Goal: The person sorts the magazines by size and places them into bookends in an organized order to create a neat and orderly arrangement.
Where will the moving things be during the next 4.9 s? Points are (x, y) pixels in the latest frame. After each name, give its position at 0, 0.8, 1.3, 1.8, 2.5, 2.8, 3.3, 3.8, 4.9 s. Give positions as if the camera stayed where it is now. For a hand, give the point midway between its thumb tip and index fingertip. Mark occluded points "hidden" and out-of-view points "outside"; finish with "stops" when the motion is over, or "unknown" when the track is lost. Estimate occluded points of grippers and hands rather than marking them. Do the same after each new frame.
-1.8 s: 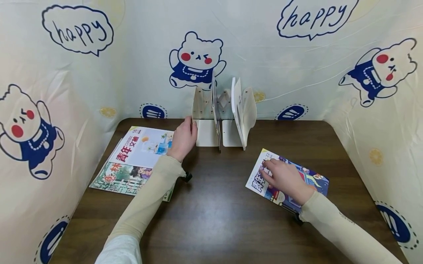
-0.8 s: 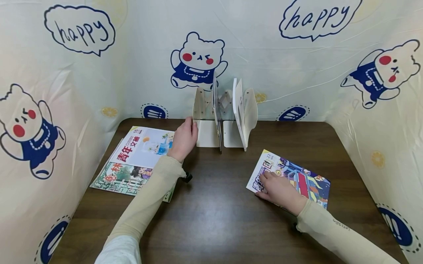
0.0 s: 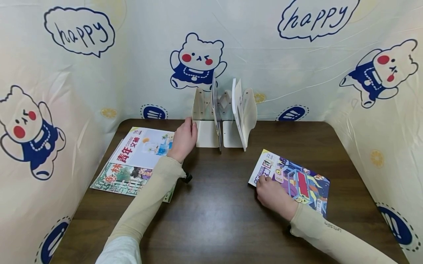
colorful blue magazine with yellow back cover: (291, 182) (292, 181) (295, 178) (295, 166) (298, 157) (298, 155) (292, 157) (278, 157) (243, 148)
right hand: (253, 190) (257, 183) (263, 174) (278, 163) (300, 152) (306, 155) (303, 157) (292, 158) (250, 147)

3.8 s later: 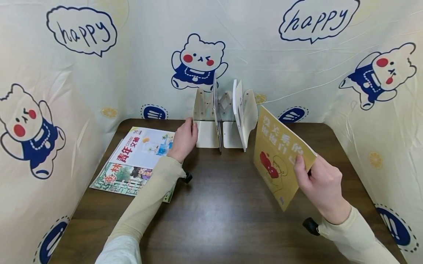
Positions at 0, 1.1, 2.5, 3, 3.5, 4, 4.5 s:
colorful blue magazine with yellow back cover: (280, 157) (246, 147) (229, 129) (222, 119) (219, 114) stops
right hand: (293, 158) (252, 148) (233, 123) (221, 113) (216, 110) stops

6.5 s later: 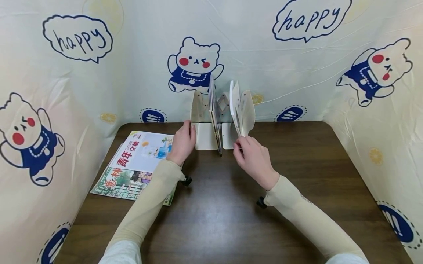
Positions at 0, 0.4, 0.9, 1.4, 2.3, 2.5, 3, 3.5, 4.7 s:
left hand: (187, 124) (187, 124) (187, 124) (187, 129) (195, 152) (198, 158) (197, 161) (196, 165) (192, 167)
right hand: (231, 145) (237, 153) (244, 160) (246, 159) (247, 157) (248, 158) (248, 155) (251, 131) (248, 123)

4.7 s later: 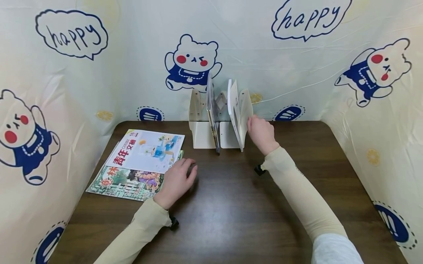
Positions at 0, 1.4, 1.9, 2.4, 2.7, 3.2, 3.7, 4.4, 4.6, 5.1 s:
white magazine with red title: (144, 151) (144, 151) (144, 151) (146, 151) (146, 151) (146, 151) (145, 151) (144, 145) (146, 141) (150, 135)
left hand: (189, 166) (120, 155) (109, 160) (104, 162) (103, 164) (102, 160) (102, 154) (100, 139) (102, 133) (117, 127)

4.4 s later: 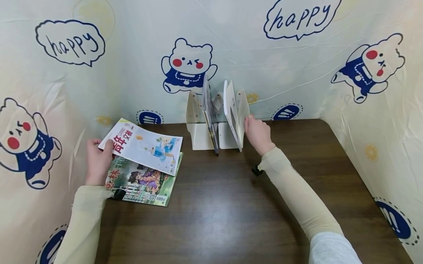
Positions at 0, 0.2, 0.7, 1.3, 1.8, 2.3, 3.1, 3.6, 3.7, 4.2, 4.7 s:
white magazine with red title: (142, 147) (143, 143) (146, 137) (147, 135) (151, 137) (160, 144) (180, 155) (194, 156) (198, 153) (207, 145) (211, 143)
left hand: (100, 142) (102, 137) (115, 130) (123, 132) (126, 131) (135, 139) (155, 154) (172, 151) (175, 149) (189, 138) (194, 133)

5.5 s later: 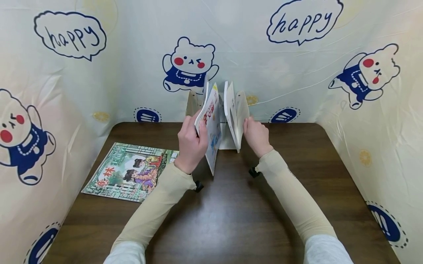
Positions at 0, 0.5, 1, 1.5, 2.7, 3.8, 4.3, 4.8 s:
white magazine with red title: (211, 128) (211, 120) (211, 114) (211, 114) (210, 114) (209, 115) (210, 118) (209, 118)
left hand: (197, 115) (202, 112) (206, 110) (209, 112) (207, 113) (204, 115) (203, 126) (205, 132)

